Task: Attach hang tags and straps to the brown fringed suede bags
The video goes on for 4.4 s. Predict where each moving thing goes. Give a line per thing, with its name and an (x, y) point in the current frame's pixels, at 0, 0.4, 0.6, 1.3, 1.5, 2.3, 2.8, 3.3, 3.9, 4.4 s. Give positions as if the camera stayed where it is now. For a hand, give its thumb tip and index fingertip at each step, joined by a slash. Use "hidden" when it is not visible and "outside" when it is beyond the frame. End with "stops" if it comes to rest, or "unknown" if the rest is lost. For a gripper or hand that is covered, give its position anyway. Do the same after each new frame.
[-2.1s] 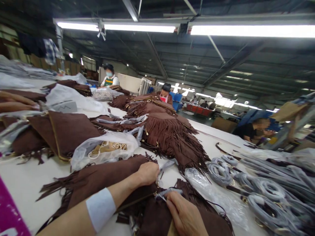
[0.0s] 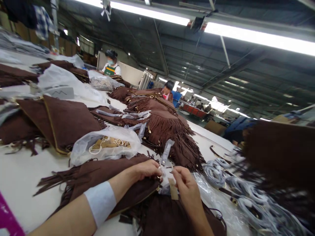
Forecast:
kraft hang tag with string: (173, 189) hidden hidden hidden hidden (178, 211) (173, 212) (174, 210) (174, 211) (179, 207)
left hand: (161, 176)/(162, 178) (163, 177)/(162, 176) (164, 176)/(162, 175) (166, 176)/(162, 175) (161, 190)/(163, 183) (154, 172)/(159, 176) (164, 168)/(169, 172) (169, 173)/(172, 175) (170, 177)/(168, 180) (166, 181)/(166, 181)
right hand: (172, 171)/(172, 175) (171, 183)/(169, 188) (170, 182)/(168, 187) (164, 181)/(162, 187) (163, 183)/(161, 189) (172, 194)/(167, 188) (168, 184)/(164, 178) (167, 178)/(166, 186) (168, 179)/(168, 189) (170, 178)/(171, 189)

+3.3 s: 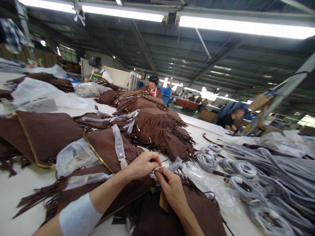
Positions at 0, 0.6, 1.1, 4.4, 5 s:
brown fringed suede bag: (94, 189) (94, 189) (94, 189) (24, 139) (32, 145)
left hand: (156, 167)/(160, 168) (159, 171)/(157, 174) (155, 175)/(155, 175) (23, 120)/(20, 116) (96, 161)/(99, 164)
right hand: (156, 172)/(156, 180) (158, 173)/(159, 182) (158, 171)/(161, 181) (162, 180)/(161, 179) (164, 181)/(162, 179)

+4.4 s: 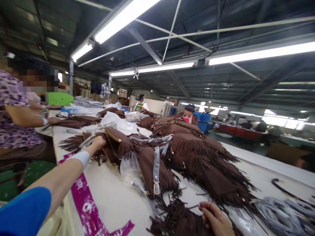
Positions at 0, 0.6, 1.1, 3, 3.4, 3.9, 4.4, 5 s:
brown fringed suede bag: (117, 142) (124, 141) stops
left hand: (115, 133)/(114, 131) (143, 167)/(144, 170) (147, 192)/(156, 190) unknown
right hand: (200, 206)/(199, 207) (201, 208)/(200, 207) (199, 208)/(198, 208) (194, 196)/(190, 191) (179, 210)/(175, 186) (193, 213)/(187, 202) (181, 207)/(182, 215) (191, 196)/(194, 207)

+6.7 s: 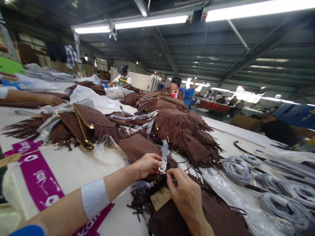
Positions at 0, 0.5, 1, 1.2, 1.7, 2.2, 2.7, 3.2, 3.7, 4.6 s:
kraft hang tag with string: (160, 198) (159, 198) (160, 198) (160, 199) (160, 196) (162, 197) (167, 196) (168, 196) (178, 189) hidden
left hand: (165, 166)/(162, 161) (164, 167)/(162, 161) (165, 168)/(161, 163) (165, 170)/(162, 164) (159, 182)/(169, 168) (161, 163)/(175, 157) (168, 177)/(168, 177) (164, 174)/(164, 176) (161, 164)/(162, 164) (173, 186)/(178, 178)
right hand: (170, 173)/(167, 176) (167, 175)/(163, 178) (164, 177)/(161, 170) (162, 180)/(158, 174) (163, 181)/(159, 180) (162, 175)/(162, 176) (169, 170)/(168, 173) (169, 170)/(169, 176) (185, 176)/(170, 174) (167, 176)/(165, 171)

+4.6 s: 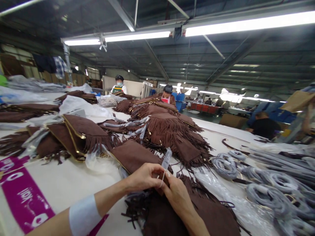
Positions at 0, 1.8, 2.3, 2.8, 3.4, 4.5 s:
brown fringed suede bag: (134, 156) (125, 121) (94, 133) (95, 130) stops
left hand: (165, 188)/(170, 179) (116, 106)/(118, 108) (84, 113)/(84, 117) (101, 162)/(105, 165) (104, 158)/(104, 161) (148, 162)/(144, 166)

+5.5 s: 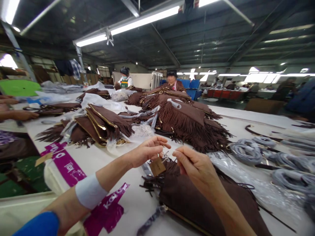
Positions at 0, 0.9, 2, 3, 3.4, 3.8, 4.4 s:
kraft hang tag with string: (157, 167) (171, 191) (176, 211) (169, 212) stops
left hand: (166, 152)/(168, 145) (158, 191)/(166, 190) (151, 192)/(155, 190) (146, 186)/(147, 185) (145, 185)/(148, 185) (147, 185)/(150, 184) (146, 184)/(148, 183)
right hand: (174, 153)/(178, 167) (205, 154)/(201, 136) (165, 184)/(167, 190) (158, 183)/(158, 190) (158, 183)/(158, 190) (158, 183)/(158, 190) (155, 182)/(157, 190)

